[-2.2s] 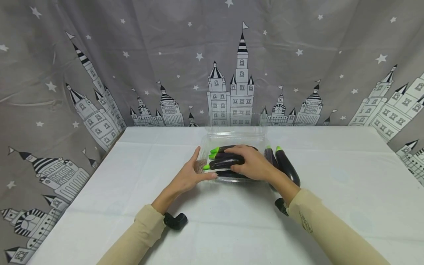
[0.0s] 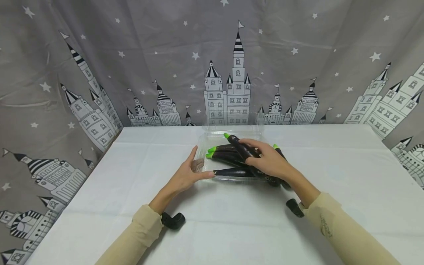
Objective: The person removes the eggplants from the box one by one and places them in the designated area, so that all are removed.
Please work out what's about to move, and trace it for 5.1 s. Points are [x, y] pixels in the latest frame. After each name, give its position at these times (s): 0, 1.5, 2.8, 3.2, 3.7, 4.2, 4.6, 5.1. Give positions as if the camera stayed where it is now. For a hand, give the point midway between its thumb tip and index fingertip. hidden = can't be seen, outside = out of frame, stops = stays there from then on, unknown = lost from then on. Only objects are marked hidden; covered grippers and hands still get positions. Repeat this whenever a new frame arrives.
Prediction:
dark purple eggplant with green stem: [245, 152] [289, 151] [298, 165] stops
right hand: [235, 150] [275, 147] [284, 159] [284, 160] [284, 159] [286, 158] [294, 152] [269, 156]

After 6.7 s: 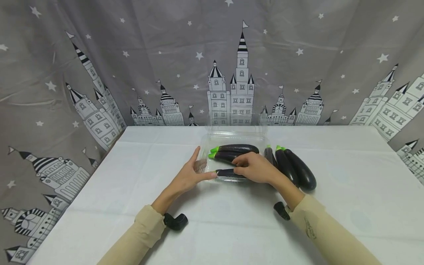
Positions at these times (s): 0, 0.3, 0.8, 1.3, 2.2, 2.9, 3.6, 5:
dark purple eggplant with green stem: [238, 173] [237, 172] [237, 172] [233, 171] [242, 156] [250, 151] [264, 152] [321, 167]
right hand: [225, 167] [225, 170] [224, 171] [224, 168] [230, 152] [240, 145] [256, 142] [305, 156]

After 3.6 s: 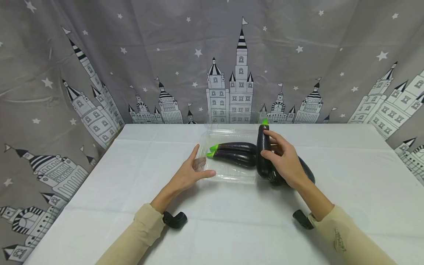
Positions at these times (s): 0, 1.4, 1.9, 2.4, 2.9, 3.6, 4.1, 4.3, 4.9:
dark purple eggplant with green stem: [264, 150] [320, 165] [319, 169] [321, 169] [314, 168] stops
right hand: [255, 140] [304, 155] [302, 160] [307, 164] [303, 163] [305, 161] [299, 157] [292, 156] [261, 159]

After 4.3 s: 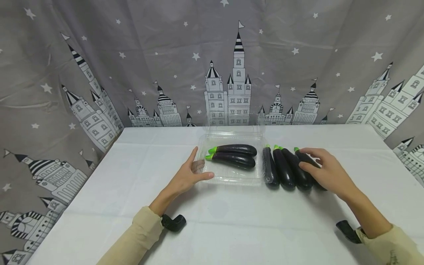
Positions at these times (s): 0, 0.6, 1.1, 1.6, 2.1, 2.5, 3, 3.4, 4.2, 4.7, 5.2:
dark purple eggplant with green stem: [232, 160] [232, 160] [232, 160] [231, 158] [231, 161] [231, 164] [231, 163] [231, 156] [235, 151] [239, 147] [252, 149]
right hand: [290, 157] [259, 160] [230, 161] [226, 155] [221, 162] [220, 165] [220, 163] [220, 158] [223, 152] [227, 148] [239, 148]

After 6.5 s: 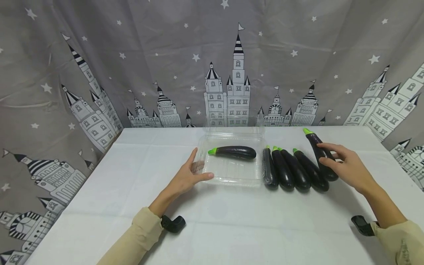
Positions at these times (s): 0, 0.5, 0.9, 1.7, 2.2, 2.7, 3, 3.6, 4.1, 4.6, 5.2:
dark purple eggplant with green stem: [322, 155] [330, 163] [327, 166] [325, 170] stops
right hand: [311, 151] [317, 158] [315, 162] [314, 164] [314, 164] [316, 165] [315, 165] [318, 157] [306, 153] [281, 159] [254, 162]

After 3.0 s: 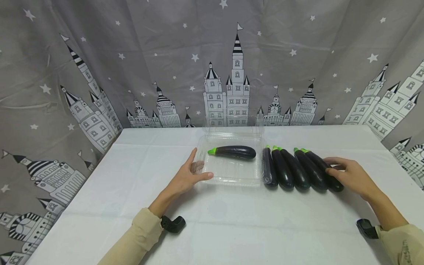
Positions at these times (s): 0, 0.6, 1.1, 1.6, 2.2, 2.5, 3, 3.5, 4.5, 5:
dark purple eggplant with green stem: [233, 152] [233, 152] [233, 152] [233, 152] [233, 152] [233, 152] [233, 152] [232, 150] [229, 162] [229, 164]
right hand: [315, 165] [317, 157] [306, 153] [281, 158] [254, 161] [242, 158] [230, 150] [224, 149] [218, 161] [217, 163]

